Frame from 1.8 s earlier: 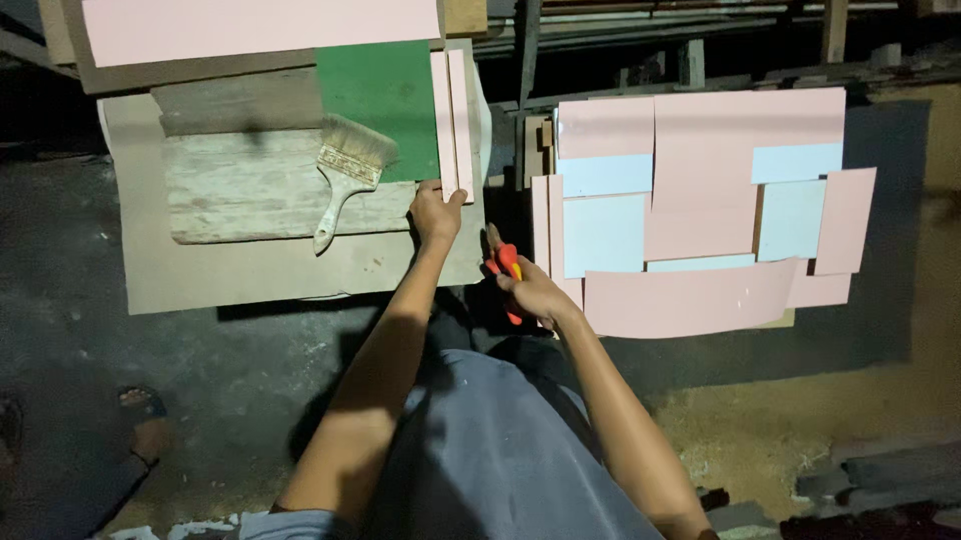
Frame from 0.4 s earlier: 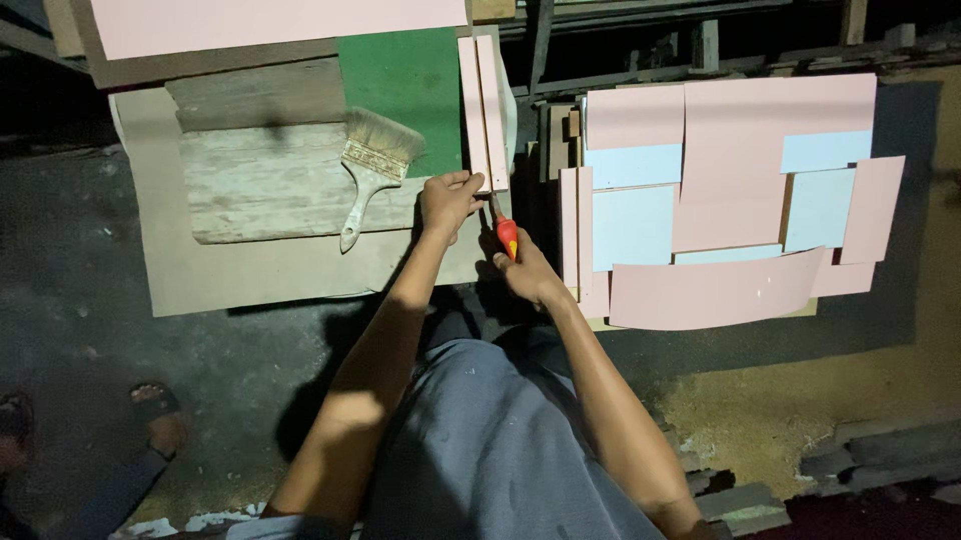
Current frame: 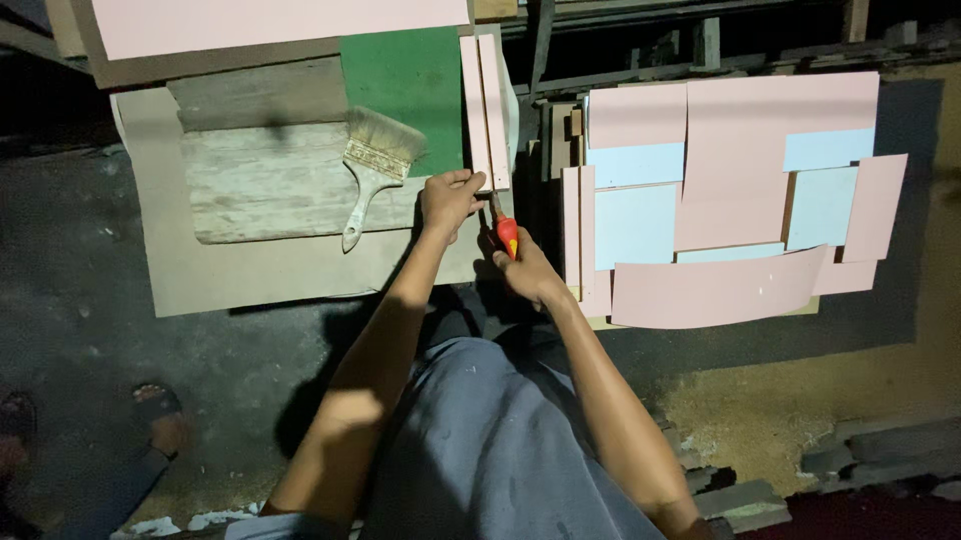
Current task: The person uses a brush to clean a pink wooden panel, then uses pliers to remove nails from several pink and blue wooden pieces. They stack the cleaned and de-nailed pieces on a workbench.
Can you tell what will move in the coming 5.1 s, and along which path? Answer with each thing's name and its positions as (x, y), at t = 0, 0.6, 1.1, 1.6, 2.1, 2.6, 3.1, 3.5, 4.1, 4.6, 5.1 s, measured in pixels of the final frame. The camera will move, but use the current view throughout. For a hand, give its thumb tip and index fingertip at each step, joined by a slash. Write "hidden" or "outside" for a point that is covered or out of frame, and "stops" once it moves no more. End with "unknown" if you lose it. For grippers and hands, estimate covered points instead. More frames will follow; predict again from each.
red and yellow pliers: (506, 231) (506, 233) (507, 233) (502, 235) (513, 258) (592, 317) (709, 368) (746, 367) (777, 349) (822, 298) (836, 280)
narrow grooved pink wooden piece: (485, 111) (485, 113) (488, 115) (485, 118) (493, 126) (536, 192) (640, 267) (674, 291) (690, 281) (722, 241) (717, 224)
left hand: (481, 175)/(472, 175) (481, 174)/(474, 175) (481, 174)/(473, 174) (482, 180)/(475, 179) (488, 196)/(481, 190) (509, 164)/(467, 126) (597, 242)/(572, 212) (625, 251)/(619, 237) (632, 237)/(622, 234) (659, 229)/(644, 225) (658, 239)/(640, 234)
right hand: (498, 256)/(510, 226) (496, 256)/(506, 225) (494, 254)/(505, 223) (491, 261)/(491, 260) (506, 287)/(506, 252) (593, 351)/(584, 313) (718, 398)/(698, 360) (764, 400)/(732, 360) (798, 378)/(763, 339) (845, 337)/(809, 295) (853, 313)/(826, 284)

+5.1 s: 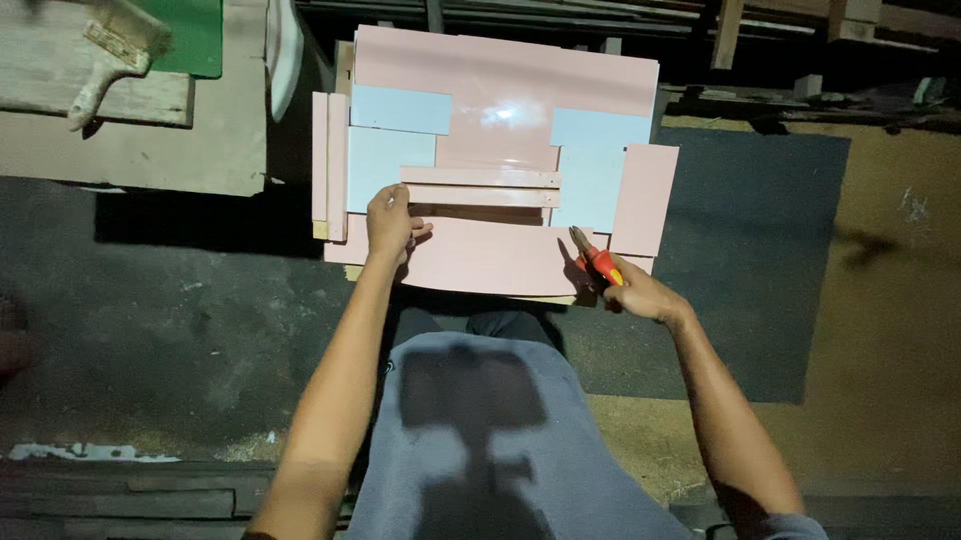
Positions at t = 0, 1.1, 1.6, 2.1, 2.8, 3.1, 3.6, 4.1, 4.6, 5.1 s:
red and yellow pliers: (601, 261) (592, 214) (587, 193) (584, 190) (587, 193) (585, 187) (574, 187) (578, 184) (578, 187) (605, 185)
narrow grooved pink wooden piece: (480, 186) (508, 169) (507, 153) stops
left hand: (402, 186)/(406, 186) (440, 165)/(437, 176) (442, 151)/(439, 157) (441, 151)/(437, 156) (441, 150)/(437, 154) (441, 153)/(431, 147) (453, 164)/(453, 141) (454, 164)/(453, 141) (456, 164)/(454, 142) (438, 157)/(431, 149)
right hand: (606, 295)/(598, 267) (587, 244)/(586, 235) (583, 224)/(582, 220) (582, 220)/(581, 221) (582, 224)/(580, 218) (584, 215)/(597, 194) (580, 216)/(598, 190) (576, 205)/(597, 185) (579, 211)/(599, 185) (594, 208)/(593, 206)

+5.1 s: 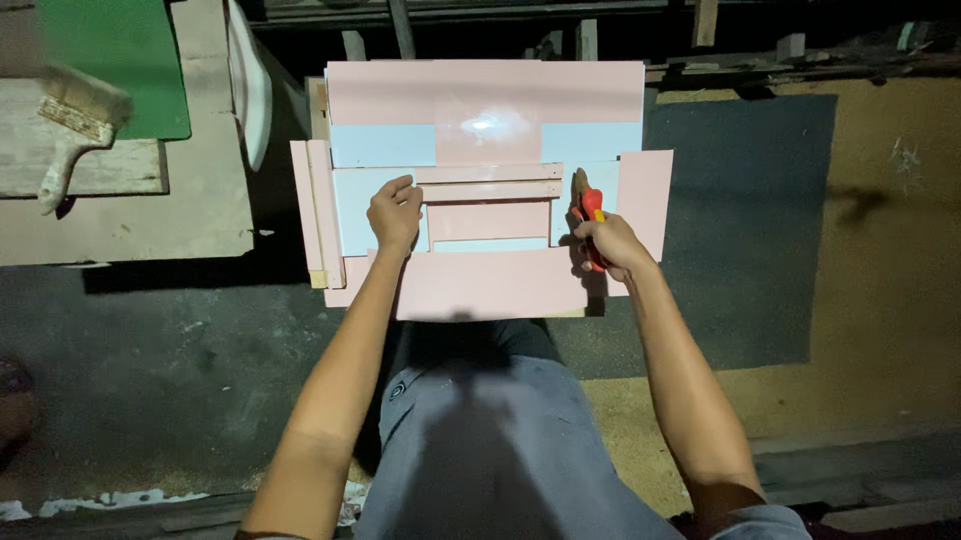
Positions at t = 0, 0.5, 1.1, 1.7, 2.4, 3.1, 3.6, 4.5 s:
red and yellow pliers: (590, 206) (585, 204) (578, 203) (578, 201) (621, 218) (604, 212) (598, 212) (613, 198)
left hand: (416, 189)/(408, 179) (419, 189)/(414, 179) (419, 189)/(415, 178) (420, 189)/(415, 180) (429, 214)/(423, 166) stops
right hand: (580, 230)/(580, 228) (572, 229)/(574, 228) (569, 229)/(568, 225) (567, 226)/(567, 222) (606, 245)/(612, 229) (594, 245)/(605, 221) (632, 233)/(608, 197) (638, 226)/(626, 188)

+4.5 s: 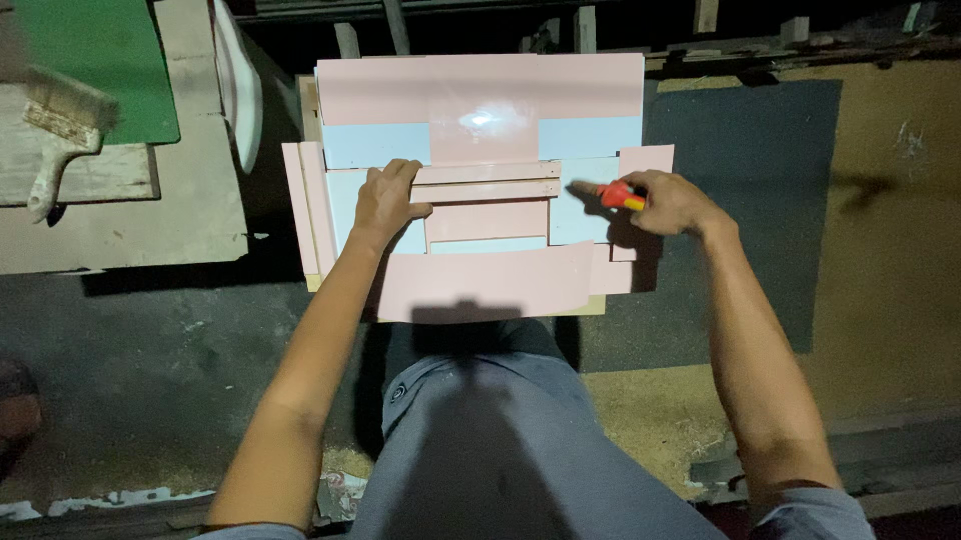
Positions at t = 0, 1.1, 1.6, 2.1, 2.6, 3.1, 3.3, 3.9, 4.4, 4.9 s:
red and yellow pliers: (613, 195) (574, 210) (583, 211) (627, 242) (628, 236) (622, 235) (612, 235) (594, 223) (589, 225) (576, 216)
left hand: (426, 211)/(419, 165) (410, 196)/(403, 183) (420, 198)/(402, 179) (505, 211)/(509, 161) (535, 201)/(542, 162) (531, 200)/(537, 166) (532, 205)/(535, 162) (425, 228)/(409, 173) (422, 222)/(404, 170) (407, 201)/(398, 185)
right hand: (638, 223)/(626, 184) (563, 232)/(569, 224) (570, 236)/(581, 223) (614, 268)/(621, 248) (619, 264)/(626, 242) (612, 263)/(618, 242) (605, 263)/(612, 240) (584, 252)/(591, 233) (579, 252)/(588, 234) (564, 238)/(571, 224)

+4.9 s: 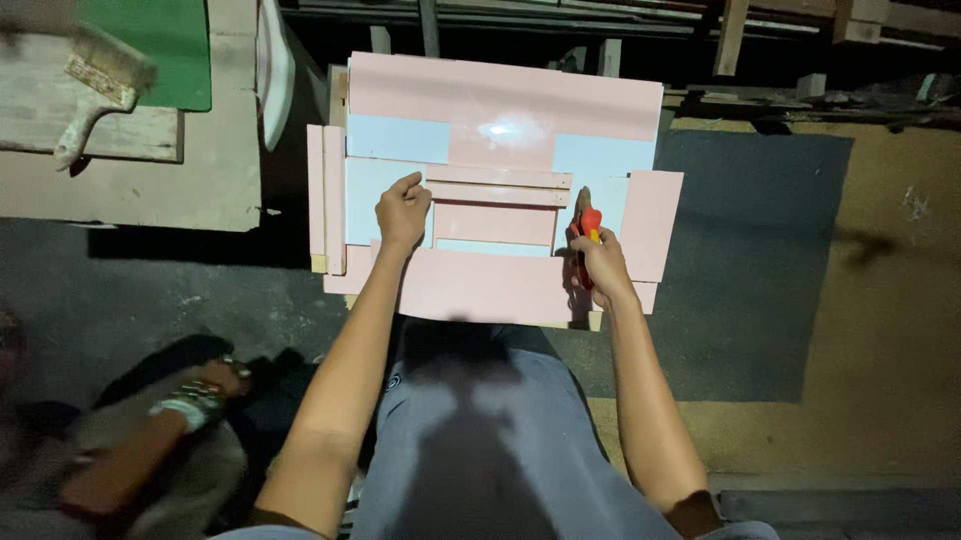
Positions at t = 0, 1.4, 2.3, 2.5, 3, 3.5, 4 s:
red and yellow pliers: (589, 222) (582, 216) (571, 167) (567, 168) (591, 174) (583, 220) (581, 214)
left hand: (424, 191)/(416, 176) (431, 200)/(420, 175) (434, 208)/(429, 159) (434, 207)/(430, 159) (439, 200)/(419, 152) (425, 187)/(417, 177) (425, 187)/(418, 179)
right hand: (575, 242)/(583, 230) (568, 237)/(581, 222) (565, 215)/(578, 165) (564, 213)/(576, 166) (580, 208)/(596, 172) (568, 237)/(580, 223) (563, 232)/(574, 219)

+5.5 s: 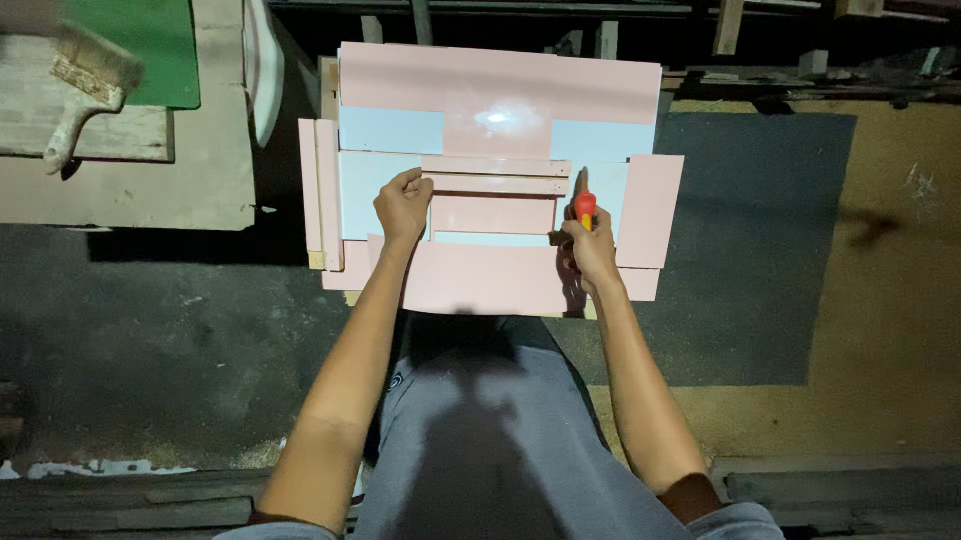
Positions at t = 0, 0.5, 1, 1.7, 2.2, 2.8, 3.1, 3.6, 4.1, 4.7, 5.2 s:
red and yellow pliers: (584, 206) (579, 205) (596, 220) (586, 212) (580, 208) (626, 231) (626, 235) (619, 234) (609, 228) (592, 211) (576, 227)
left hand: (426, 181)/(417, 172) (427, 181)/(416, 171) (433, 207)/(421, 155) (436, 203)/(426, 155) (440, 205)/(428, 151) (543, 210)/(551, 162) (544, 203)/(551, 162) (545, 203)/(550, 163) (536, 181)/(523, 145) (428, 186)/(419, 172) (334, 216)/(329, 206)
right hand: (566, 224)/(581, 208) (562, 226)/(576, 209) (577, 243)/(596, 219) (571, 235)/(585, 215) (567, 228)/(580, 210) (607, 254)/(623, 231) (609, 258)/(626, 233) (603, 256)/(622, 229) (595, 250)/(611, 226) (576, 234)/(590, 213) (550, 251)/(550, 243)

